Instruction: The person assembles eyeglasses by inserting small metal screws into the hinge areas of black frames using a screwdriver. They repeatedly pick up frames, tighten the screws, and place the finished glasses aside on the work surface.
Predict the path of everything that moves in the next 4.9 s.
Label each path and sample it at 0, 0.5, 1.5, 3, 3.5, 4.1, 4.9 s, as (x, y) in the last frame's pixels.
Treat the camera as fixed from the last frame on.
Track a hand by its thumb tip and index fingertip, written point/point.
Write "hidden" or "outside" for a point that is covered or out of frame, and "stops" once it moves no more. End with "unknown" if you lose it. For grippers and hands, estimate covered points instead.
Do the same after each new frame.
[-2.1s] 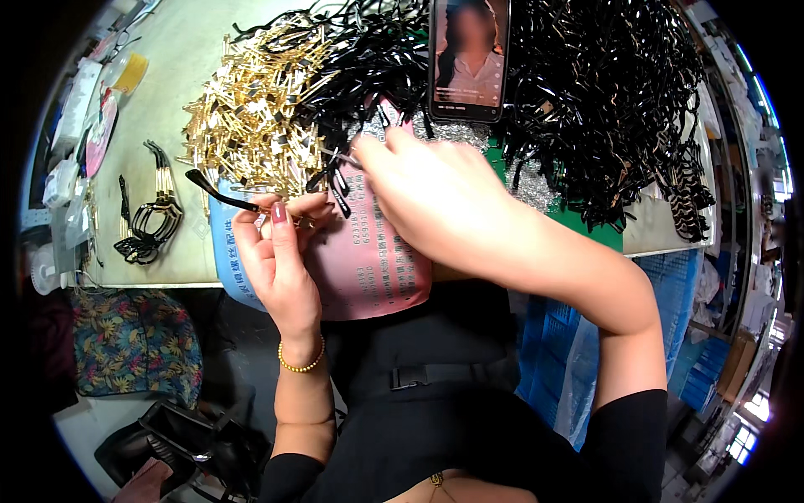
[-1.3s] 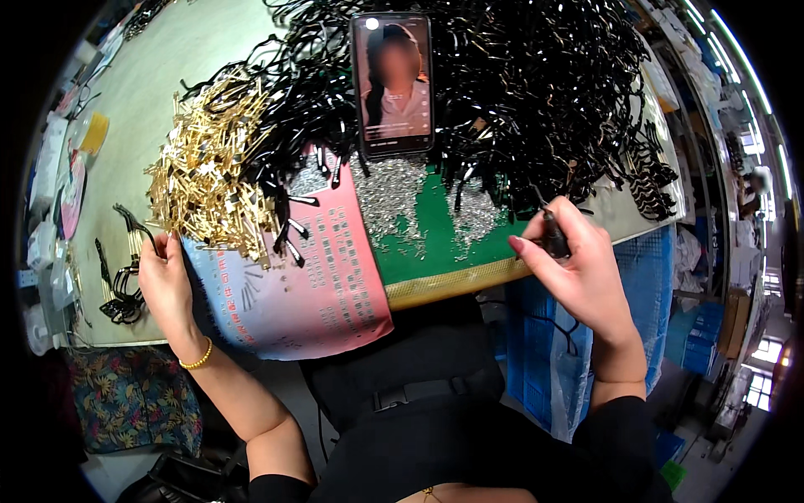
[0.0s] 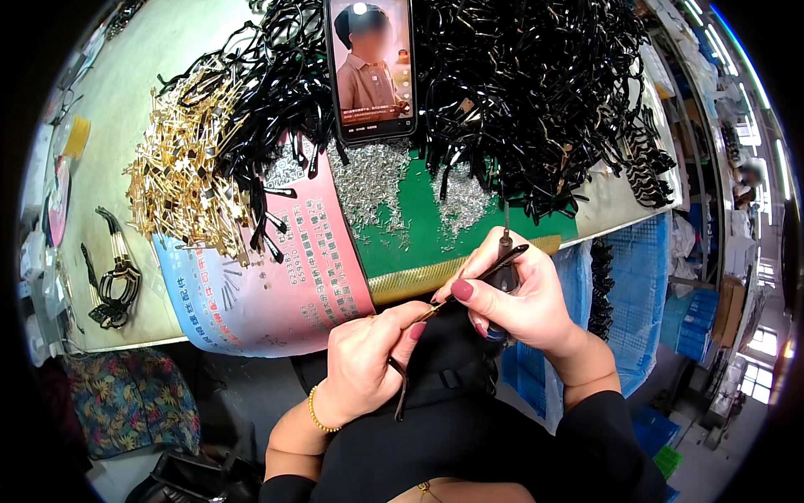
black electric screwdriver: (502, 279) (501, 271) (471, 264) (566, 114) (583, 125) (419, 336) hidden
black and gold temple arm: (401, 377) (380, 349) (322, 306) (216, 262) (223, 262) (277, 353) (231, 309)
black and gold temple arm: (471, 283) (397, 280) (365, 223) (203, 203) (213, 195) (235, 278) (203, 241)
left hand: (421, 322)/(425, 308) (395, 308)/(396, 297) (376, 270)/(381, 251) (238, 227)/(247, 206) (248, 225)/(257, 204) (281, 282)/(279, 247) (267, 246)/(276, 227)
right hand: (455, 285)/(475, 276) (475, 285)/(478, 249) (482, 268)/(447, 238) (547, 110)/(564, 129) (557, 102)/(556, 117) (370, 335)/(373, 330) (465, 275)/(424, 245)

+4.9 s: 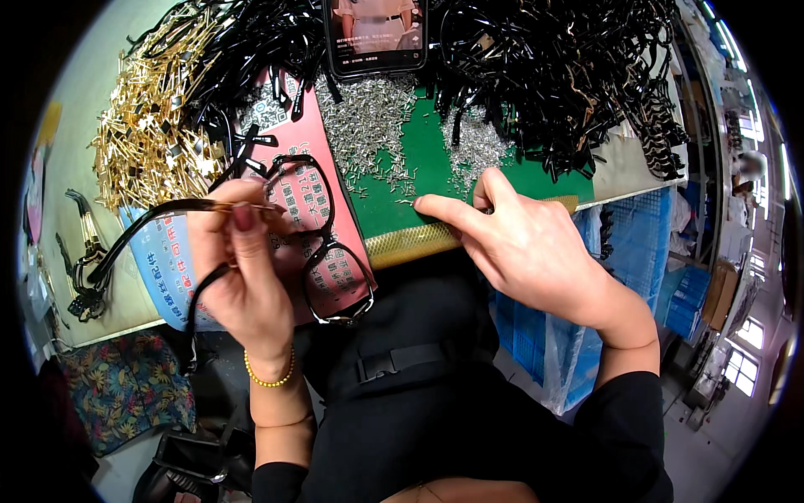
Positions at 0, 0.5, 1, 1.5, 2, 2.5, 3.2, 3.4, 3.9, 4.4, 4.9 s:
black electric screwdriver: hidden hidden (428, 226) (427, 225) (428, 218) (423, 212) (420, 218) (421, 207) (465, 218) hidden hidden
black eyeglass frame: (322, 239) (339, 294) (347, 302) (349, 300) (347, 302) (352, 300) (353, 298) (351, 300) (320, 221) (306, 207) (306, 207)
black and gold temple arm: (201, 289) (271, 172) (309, 192) (342, 211) (329, 197) (316, 182) (319, 183) (326, 181) (249, 148) (154, 267) (289, 421)
black and gold temple arm: (163, 209) (236, 163) (273, 170) (307, 224) (301, 163) (278, 154) (279, 155) (278, 153) (214, 103) (214, 81) (214, 81)
left hand: (240, 206)/(252, 182) (287, 197)/(297, 178) (314, 207)/(322, 188) (312, 221)/(325, 201) (321, 218)/(329, 206) (319, 204)/(315, 210) (321, 206)/(322, 208) (323, 210)/(324, 205) (265, 140)/(268, 116) (172, 266)/(178, 225) (315, 330)/(293, 336)
right hand: (476, 236)/(430, 200) (464, 255)/(398, 216) (434, 252)/(366, 225) (432, 249)/(364, 225) (435, 245)/(366, 218) (433, 232)/(359, 208) (418, 234)/(358, 214) (404, 225)/(361, 199) (399, 238)/(371, 171) (469, 236)/(417, 200) (463, 235)/(399, 192)

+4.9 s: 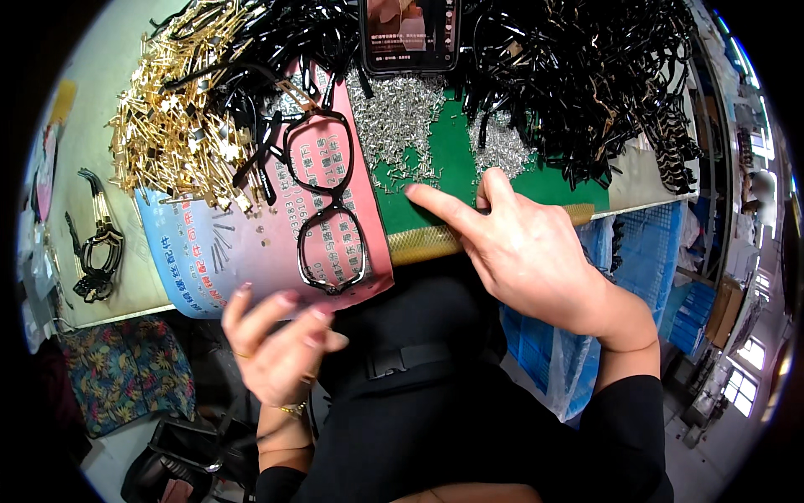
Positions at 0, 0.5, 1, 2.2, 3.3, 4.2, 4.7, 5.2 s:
black electric screwdriver: hidden hidden hidden hidden (471, 237) (431, 237) (467, 246) hidden
black eyeglass frame: (330, 199) (319, 172) (323, 170) (319, 170) (328, 163) (311, 174) hidden hidden
black and gold temple arm: (299, 412) (311, 336) (310, 328) (303, 333) (297, 318) (289, 331) hidden hidden
black and gold temple arm: (249, 68) (214, 76) (214, 68) (210, 67) (250, 70) (210, 50) hidden hidden
stack of black and gold eyeglasses: (98, 257) (98, 257) (98, 257) (98, 257) (98, 257) (98, 257) (94, 263) (42, 295)
left hand: (330, 323)/(309, 327) (353, 278)/(334, 281) (346, 274)/(332, 276) (355, 281)/(333, 275) (332, 270)/(326, 263) (353, 286)/(339, 294) (142, 243)/(105, 242) unknown
right hand: (482, 236)/(423, 191) (492, 240)/(427, 193) (495, 237)/(432, 176) (481, 240)/(423, 197) (437, 264)/(369, 242) (408, 257)/(392, 211) (437, 215)/(423, 221) (386, 219)/(374, 226)

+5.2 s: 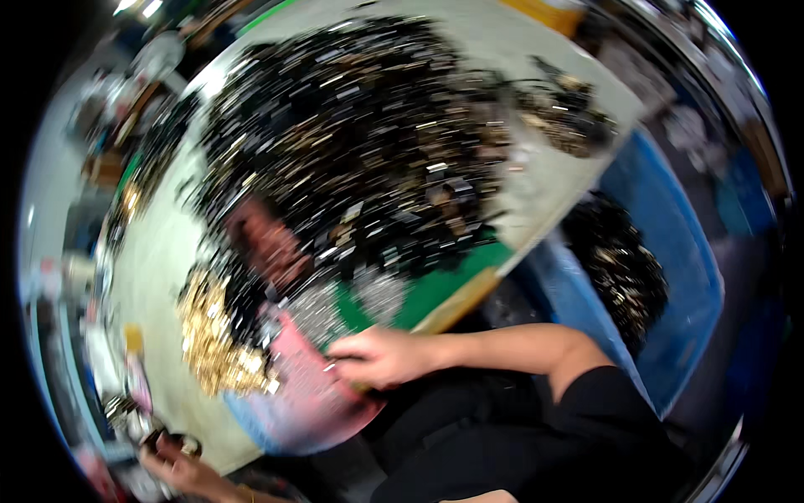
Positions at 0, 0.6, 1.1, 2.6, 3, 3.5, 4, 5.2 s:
black electric screwdriver: hidden hidden hidden hidden (439, 317) (441, 324) (447, 326) (435, 358)
stack of black and gold eyeglasses: (170, 443) (557, 38) (555, 92) hidden hidden hidden hidden hidden
black and gold temple arm: hidden hidden hidden hidden (421, 299) (434, 322) (440, 324) (414, 363)
left hand: (153, 438)/(142, 433) (563, 59)/(544, 38) (552, 95)/(517, 69) (309, 409)/(292, 404) (261, 350)/(258, 366) (261, 353)/(254, 365) (241, 384)/(239, 388) (404, 392)/(403, 385)
right hand: (336, 373)/(340, 376) (368, 400)/(342, 382) (351, 385)/(330, 377) (459, 252)/(453, 239) (420, 335)/(427, 320) (416, 340)/(411, 331) (420, 345)/(421, 334) (411, 376)/(404, 355)

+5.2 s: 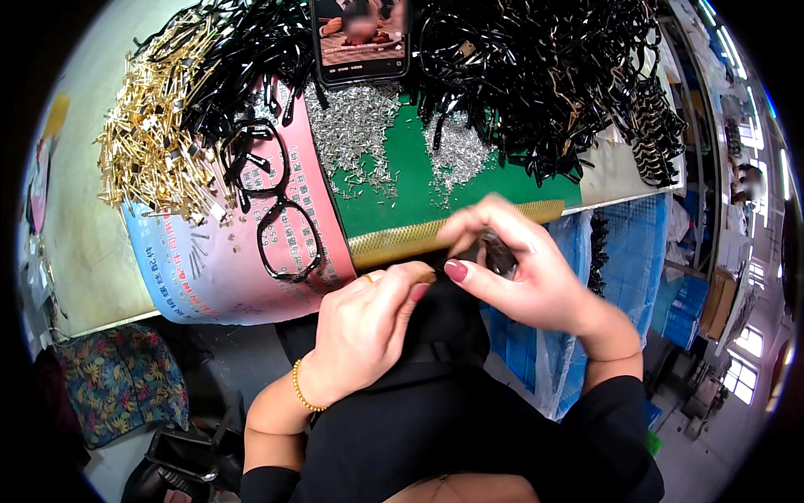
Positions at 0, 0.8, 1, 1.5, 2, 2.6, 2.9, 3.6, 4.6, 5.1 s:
black electric screwdriver: (499, 258) (470, 252) (463, 250) (443, 246) hidden hidden hidden (484, 220) (473, 227) (498, 277)
black and gold temple arm: (455, 251) (334, 207) (340, 202) (355, 192) (329, 207) (335, 207) (336, 200) (330, 213) (388, 182) (393, 179)
left hand: (414, 285)/(418, 275) (347, 249)/(353, 234) (349, 253)/(351, 235) (358, 245)/(363, 220) (339, 259)/(341, 232) (339, 258)/(341, 232) (340, 254)/(343, 226) (336, 265)/(339, 236) (388, 236)/(392, 213) (389, 229)/(391, 203)
right hand: (453, 268)/(450, 237) (452, 226)/(407, 196) (452, 228)/(404, 195) (424, 255)/(382, 215) (445, 237)/(396, 208) (441, 234)/(396, 206) (437, 231)/(390, 196) (484, 223)/(464, 196) (486, 230)/(447, 200) (449, 247)/(413, 203)

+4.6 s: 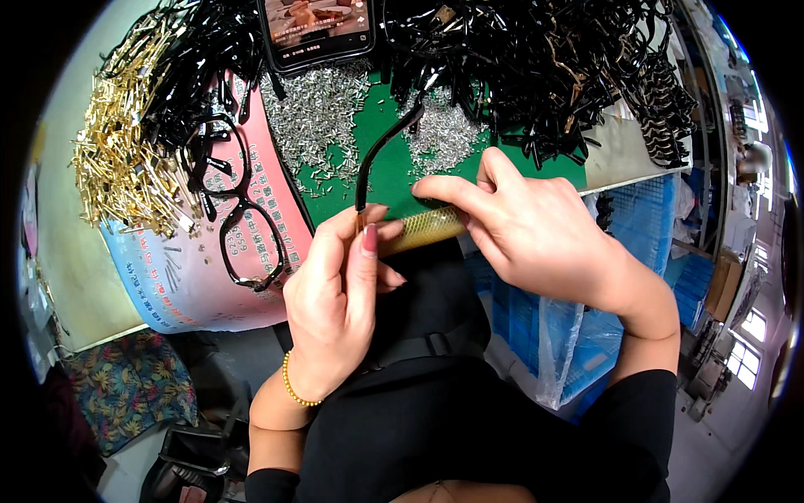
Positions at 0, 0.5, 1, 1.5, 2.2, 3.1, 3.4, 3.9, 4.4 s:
black electric screwdriver: (465, 219) (491, 282) (425, 240) (174, 74) (259, 61) (549, 220) (504, 254) (492, 227) (466, 220)
black and gold temple arm: (364, 174) (370, 169) (173, 231) (90, 276) (96, 209) (228, 373) (398, 353) (381, 332) (363, 307)
black and gold temple arm: hidden hidden hidden hidden hidden (535, 213) (460, 251) (390, 234) (347, 214)
left hand: (366, 236)/(371, 207) (368, 227)/(369, 196) (268, 279)/(241, 229) (89, 274)/(96, 265) (95, 228)/(98, 235) (231, 313)/(222, 299) (413, 303)/(420, 274) (386, 279)/(385, 260) (359, 257)/(370, 250)
right hand: (480, 221)/(434, 188) (432, 250)/(392, 197) (398, 265)/(380, 203) (198, 70)/(196, 65) (151, 119)/(156, 98) (474, 234)/(490, 222) (427, 270)/(442, 251) (462, 241)/(468, 188) (480, 226)/(442, 192)

